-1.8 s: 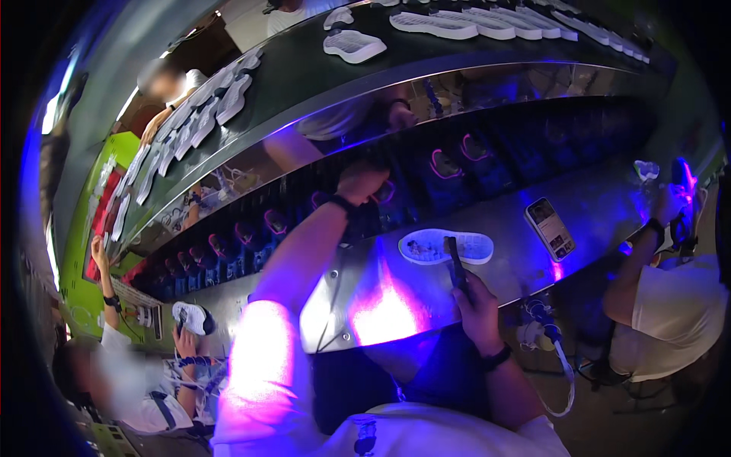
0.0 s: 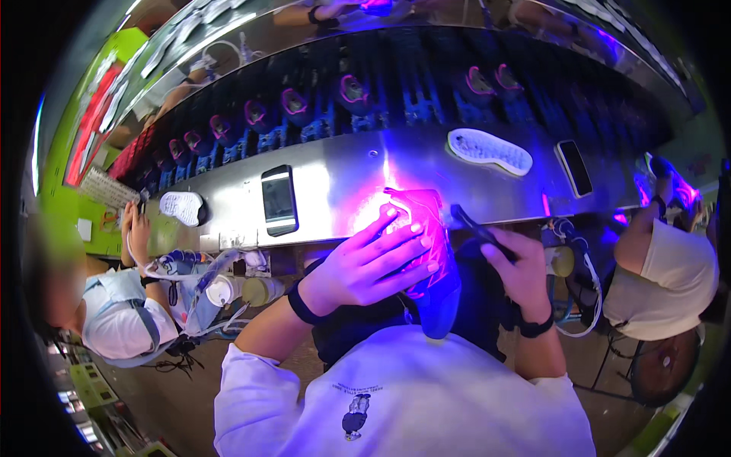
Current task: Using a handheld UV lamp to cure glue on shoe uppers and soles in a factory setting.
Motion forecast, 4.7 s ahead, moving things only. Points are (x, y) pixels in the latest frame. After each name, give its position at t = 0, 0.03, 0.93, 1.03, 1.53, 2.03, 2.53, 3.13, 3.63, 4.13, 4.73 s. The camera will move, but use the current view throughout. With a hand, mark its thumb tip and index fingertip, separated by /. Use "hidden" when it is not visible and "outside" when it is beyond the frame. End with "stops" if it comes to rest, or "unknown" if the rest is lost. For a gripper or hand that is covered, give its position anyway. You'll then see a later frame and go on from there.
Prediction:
black-handled brush: (476, 230) (477, 225) (486, 268) (485, 272) (489, 254) (481, 224) (470, 235) (485, 255) (503, 256) (492, 244) (482, 242)
dark shoe upper with pink trim: (427, 257) (431, 254) (415, 248) (412, 249) (410, 244) (418, 240) (418, 260) (426, 235) (417, 219) (396, 262) (407, 251)
left hand: (409, 266)/(433, 258) (413, 266)/(437, 258) (392, 254)/(412, 224) (390, 258)/(408, 224) (397, 257)/(394, 219) (426, 280)/(420, 226) (426, 281)/(429, 247) (430, 248)/(425, 231) (425, 221)/(417, 204) (389, 231)/(414, 242) (404, 250)/(435, 262)
right hand: (483, 255)/(482, 238) (483, 248)/(483, 230) (487, 285)/(481, 271) (487, 290)/(480, 275) (498, 274)/(495, 253) (484, 243)/(480, 230) (479, 258)/(473, 243) (489, 274)/(484, 258) (510, 273)/(508, 255) (504, 260)/(497, 236) (481, 258)/(479, 240)

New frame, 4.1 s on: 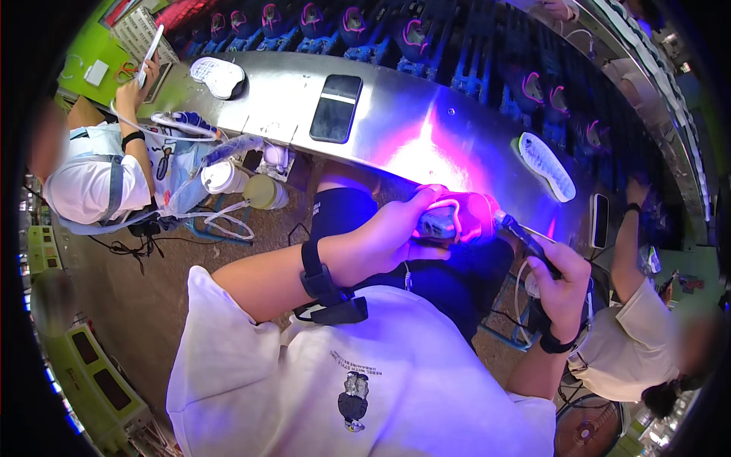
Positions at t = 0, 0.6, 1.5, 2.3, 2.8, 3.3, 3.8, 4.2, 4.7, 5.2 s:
black-handled brush: (527, 241) (511, 236) (534, 237) (536, 224) (538, 218) (541, 212) (554, 227) (542, 219) (559, 234) (544, 214)
dark shoe upper with pink trim: (455, 217) (457, 213) (471, 193) (454, 66) (498, 56) (466, 51) (432, 47) stops
dark shoe upper with pink trim: (559, 102) (559, 102) (559, 102) (559, 102) (559, 102) (559, 102) (531, 86) (504, 159) (512, 159) (503, 219)
left hand: (439, 184)/(453, 207) (438, 210)/(466, 235) (454, 200)/(488, 206) (467, 60)/(451, 44) (516, 49)/(514, 38) (499, 60)/(483, 55) (522, 78)/(512, 73) (445, 166)/(465, 140) (472, 176)/(477, 144) (473, 220)/(503, 216)
right hand: (531, 261)/(535, 236) (504, 250)/(508, 233) (532, 258)/(543, 230) (528, 242)/(533, 223) (530, 233)/(535, 219) (533, 228)/(540, 213) (545, 237)/(555, 226) (535, 233)/(543, 218) (547, 248)/(559, 227) (540, 238)/(549, 207)

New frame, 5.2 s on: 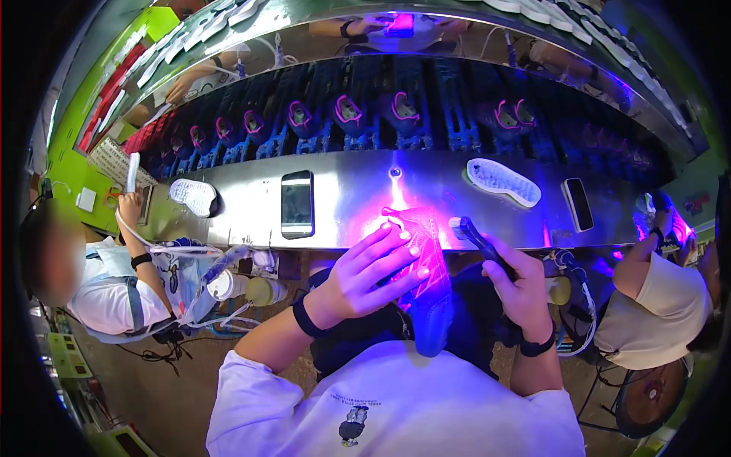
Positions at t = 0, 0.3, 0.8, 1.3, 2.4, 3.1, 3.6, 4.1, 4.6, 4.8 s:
black-handled brush: (482, 243) (472, 236) (489, 303) (489, 289) (480, 265) (483, 254) (477, 289) (483, 286) (489, 269) (485, 261)
dark shoe upper with pink trim: (424, 274) (432, 269) (432, 265) (432, 266) (417, 274) (435, 268) (434, 278) (427, 256) (420, 251) (414, 260)
left hand: (404, 280)/(424, 270) (410, 276)/(434, 267) (415, 276)/(438, 270) (402, 272)/(430, 251) (401, 309)/(408, 259) (436, 301)/(440, 256) (434, 286)/(433, 271) (426, 263)/(422, 245) (405, 234)/(411, 239) (391, 239)/(411, 243)
right hand: (487, 268)/(485, 233) (480, 256)/(477, 226) (491, 320)/(484, 293) (486, 308)/(480, 283) (480, 285)/(477, 256) (487, 272)/(480, 247) (479, 306)/(474, 283) (487, 303)/(476, 280) (494, 284)/(490, 258) (491, 276)/(485, 249)

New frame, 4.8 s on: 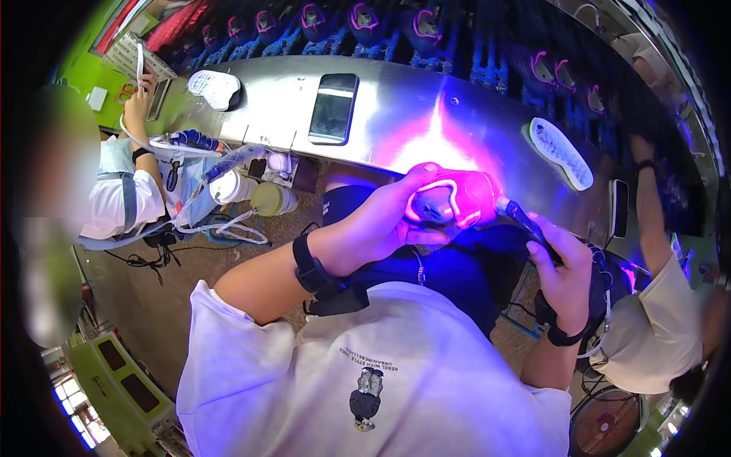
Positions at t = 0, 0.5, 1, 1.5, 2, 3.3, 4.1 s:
black-handled brush: (528, 226) (518, 227) (520, 197) (567, 198) (554, 203) (567, 206) (559, 180)
dark shoe upper with pink trim: (453, 201) (443, 211) (472, 187) (453, 40) (498, 33) hidden (447, 27)
dark shoe upper with pink trim: (565, 78) (565, 78) (565, 78) (565, 78) (565, 78) (532, 61) (439, 145)
left hand: (431, 168)/(449, 179) (419, 196)/(459, 230) (459, 198)/(476, 151) (484, 33)/(455, 33) (526, 46)/(509, 38) (526, 78)/(530, 43) (437, 170)/(428, 129)
right hand: (529, 245)/(532, 214) (511, 242)/(515, 210) (520, 214)/(532, 188) (557, 223)/(564, 203) (547, 223)/(555, 208) (557, 220)/(572, 207) (548, 203)/(558, 184)

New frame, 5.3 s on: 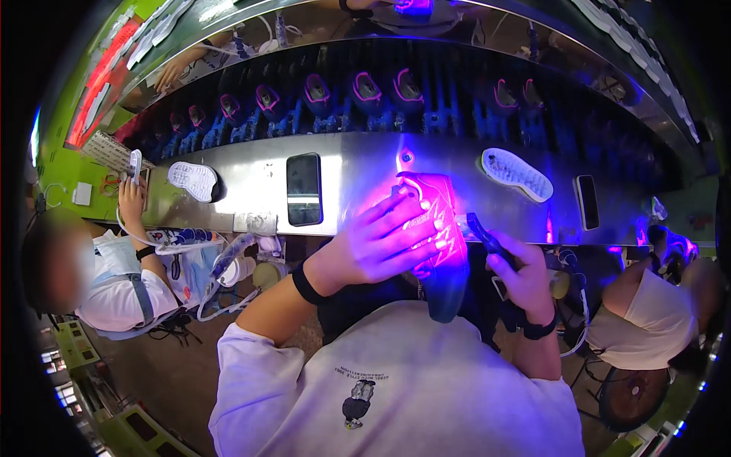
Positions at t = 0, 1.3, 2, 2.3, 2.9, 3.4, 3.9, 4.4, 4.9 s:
black-handled brush: (489, 240) (496, 266) (504, 253) (506, 240) (493, 230) (494, 255) (496, 250) (502, 239) (499, 229)
dark shoe upper with pink trim: (437, 240) (439, 238) (443, 239) (447, 235) (443, 242) (461, 246) (447, 217) (439, 215) (434, 231)
left hand: (415, 249)/(436, 242) (408, 240)/(434, 216) (421, 246)/(429, 216) (426, 263)/(441, 221) (442, 267)/(449, 233) (449, 253)/(453, 244) (442, 226)/(440, 209) (424, 200)/(431, 202) (409, 218)/(436, 231)
right hand: (490, 260)/(490, 231) (493, 281)/(488, 256) (510, 269)/(508, 244) (502, 258)/(502, 233) (493, 247)/(489, 225) (495, 272)/(494, 248) (500, 266)/(493, 246) (504, 253)/(504, 230) (505, 243)/(499, 218)

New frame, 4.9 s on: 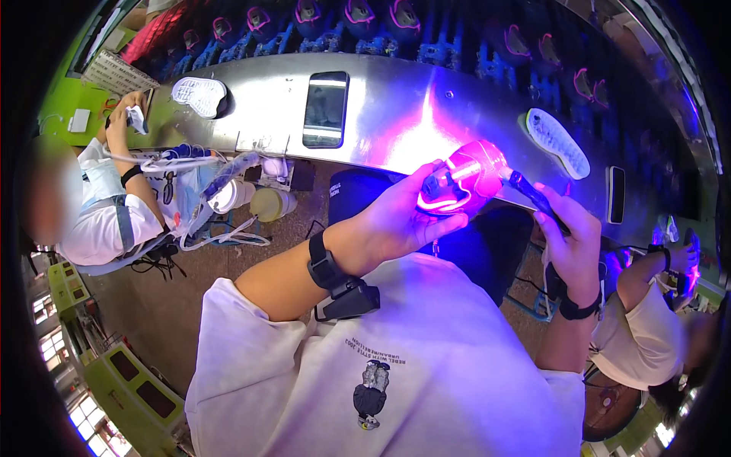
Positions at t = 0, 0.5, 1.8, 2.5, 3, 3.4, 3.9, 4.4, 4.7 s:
black-handled brush: (535, 198) (531, 223) (510, 224) (532, 201) (546, 205) (537, 185) (555, 199) (548, 201) (561, 202)
dark shoe upper with pink trim: (463, 183) (489, 186) (459, 183) (431, 58) (439, 14) (405, 19) stops
dark shoe upper with pink trim: (548, 51) (548, 51) (548, 51) (548, 51) (548, 51) (548, 51) (535, 52) (528, 134) (486, 139)
left hand: (433, 161)/(462, 183) (465, 167)/(498, 195) (447, 174)/(467, 155) (455, 48)/(440, 34) (478, 23)/outside (478, 54)/(472, 15) (514, 64)/(511, 20) (441, 172)/(475, 132) (453, 159)/(454, 113)
right hand: (538, 216)/(537, 185) (523, 231)/(531, 207) (511, 247)/(514, 217) (526, 224)/(537, 197) (538, 225)/(548, 205) (533, 208)/(543, 186) (544, 222)/(551, 207) (547, 214)/(550, 205) (556, 218)/(559, 205)

